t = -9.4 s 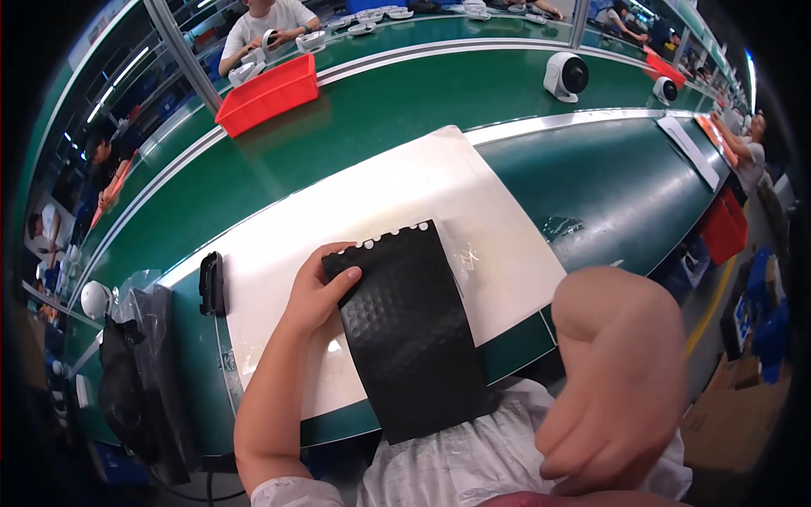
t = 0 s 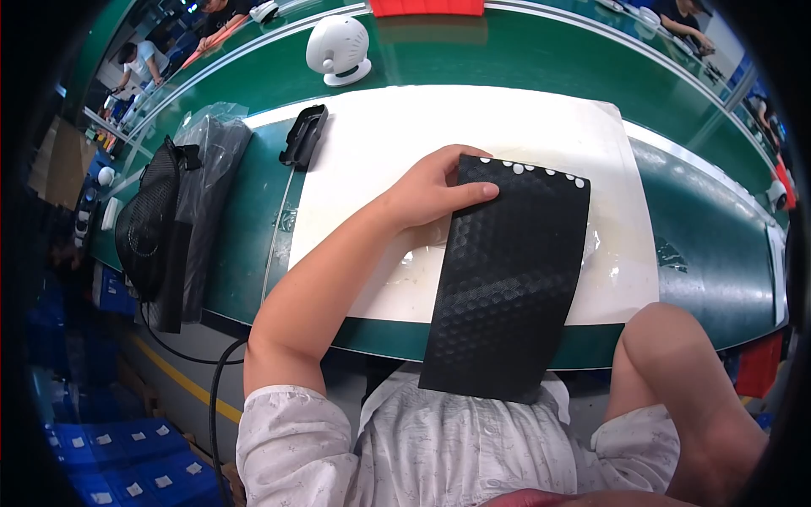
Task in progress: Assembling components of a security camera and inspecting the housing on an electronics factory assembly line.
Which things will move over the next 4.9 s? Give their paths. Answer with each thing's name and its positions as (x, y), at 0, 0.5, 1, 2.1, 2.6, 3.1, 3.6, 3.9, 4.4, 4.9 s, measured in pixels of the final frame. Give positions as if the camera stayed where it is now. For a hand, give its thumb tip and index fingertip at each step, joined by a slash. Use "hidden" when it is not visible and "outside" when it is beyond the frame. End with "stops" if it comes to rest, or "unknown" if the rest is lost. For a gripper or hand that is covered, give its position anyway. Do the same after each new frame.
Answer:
black sheet of adhesive pads: hidden hidden (491, 300) (425, 353) (525, 348) (524, 345) (519, 345) (519, 345) (497, 331) (531, 345)
white camera housing with round base: (338, 51) (338, 51) (338, 51) (446, 97) (546, 235) (544, 228) stops
round black rubber foot pad: hidden hidden hidden hidden hidden hidden (569, 302) (573, 302) (600, 241) (621, 173)
round black rubber foot pad: hidden hidden hidden hidden hidden hidden hidden hidden (505, 356) (605, 204)

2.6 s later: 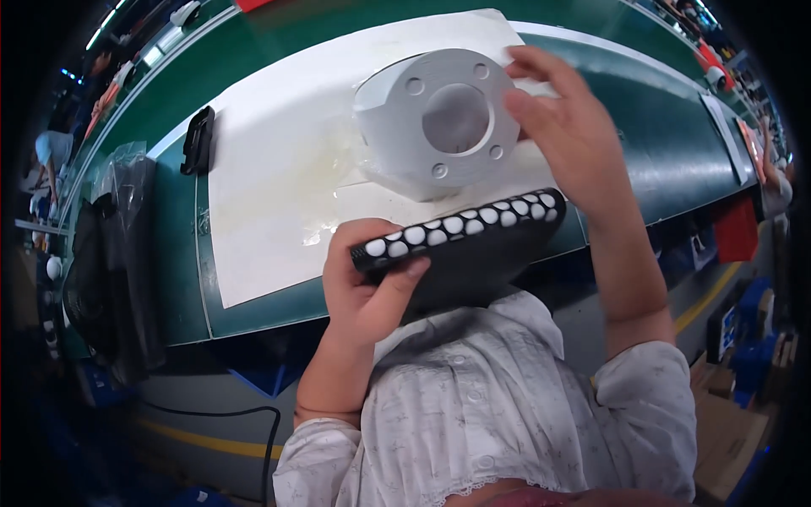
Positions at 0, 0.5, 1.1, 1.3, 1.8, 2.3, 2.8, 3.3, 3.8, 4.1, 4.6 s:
black sheet of adhesive pads: (463, 251) (463, 249) (456, 250) (457, 251) (428, 246) (472, 249) (476, 251) (475, 254) (468, 254) (470, 253) (454, 245)
round black rubber foot pad: hidden hidden (492, 185) (497, 185) (499, 110) (496, 39) (464, 32) (424, 27) (481, 67) stops
round black rubber foot pad: hidden hidden hidden hidden (436, 261) (491, 74) (470, 77) (426, 88) (425, 80) stops
round black rubber foot pad: hidden hidden hidden hidden hidden hidden hidden hidden (479, 156) (454, 170) (446, 173)
left hand: (421, 263)/(389, 231) (415, 251)/(391, 251) (419, 246)/(396, 252) (429, 253)/(400, 259) (435, 245)/(405, 252) (442, 256)/(414, 254) (448, 264)/(428, 252) (452, 269)/(432, 255) (450, 256)/(426, 234) (455, 249)/(432, 226) (448, 243)/(422, 226)
right hand: (517, 95)/(502, 75) (504, 241)/(502, 209) (496, 228)/(497, 195) (501, 225)/(499, 184) (453, 265)/(434, 251) (481, 85)/(531, 3) (486, 77)/(486, 3) (465, 115)/(424, 50) (478, 164)/(480, 148) (460, 178)/(467, 160) (448, 245)/(451, 238)

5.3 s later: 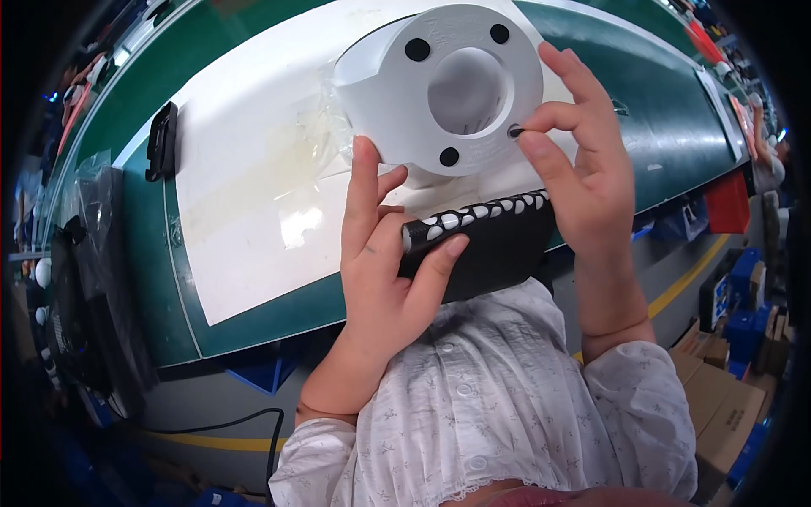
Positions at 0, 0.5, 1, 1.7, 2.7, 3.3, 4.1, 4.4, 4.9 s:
black sheet of adhesive pads: (482, 243) (481, 242) (470, 252) (467, 253) (441, 252) (450, 261) (453, 263) (463, 256) (463, 257)
white camera housing with round base: (438, 93) (438, 93) outside outside hidden hidden hidden hidden hidden
round black rubber foot pad: (499, 33) (499, 33) outside hidden hidden hidden hidden hidden hidden
round black rubber foot pad: (417, 49) (417, 49) outside hidden hidden hidden hidden hidden hidden
round black rubber foot pad: (449, 157) (449, 157) (413, 2) hidden hidden hidden hidden hidden hidden
round black rubber foot pad: (514, 131) (511, 135) outside hidden hidden hidden hidden hidden hidden
left hand: (455, 238)/(420, 225) (458, 237)/(425, 229) (435, 272)/(407, 253) (431, 275)/(406, 251) (397, 248)/(376, 216) (411, 261)/(390, 242) (416, 264)/(394, 242) (423, 258)/(401, 247) unknown
right hand: (526, 139)/(532, 127) (540, 160)/(541, 118) outside outside (462, 59)/(445, 51) (466, 60)/(452, 49) (468, 59)/(453, 48) (474, 57)/(457, 44) unknown

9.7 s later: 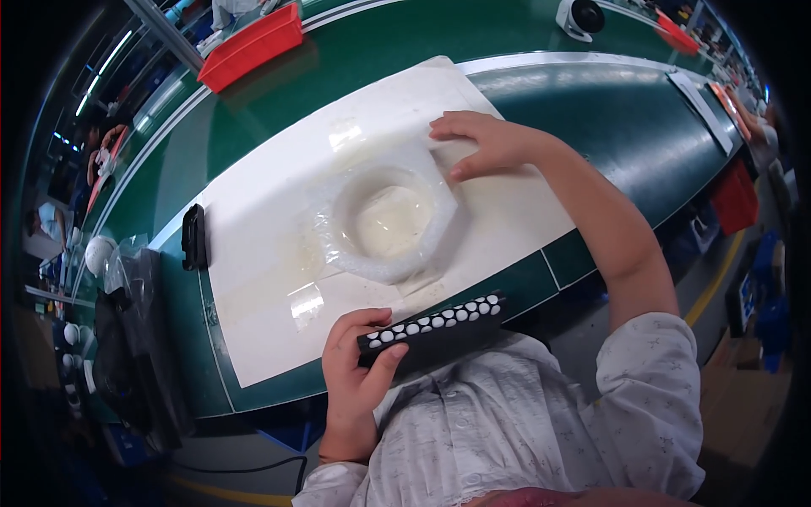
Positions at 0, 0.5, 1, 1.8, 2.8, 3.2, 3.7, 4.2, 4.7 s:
right hand: (455, 177)/(437, 134) (453, 178)/(439, 136) (485, 192)/(476, 169) (527, 322)/(521, 281) (497, 244)/(494, 202) (487, 255)/(495, 210) (523, 224)/(530, 213) (477, 203)/(478, 198) (495, 185)/(494, 179)

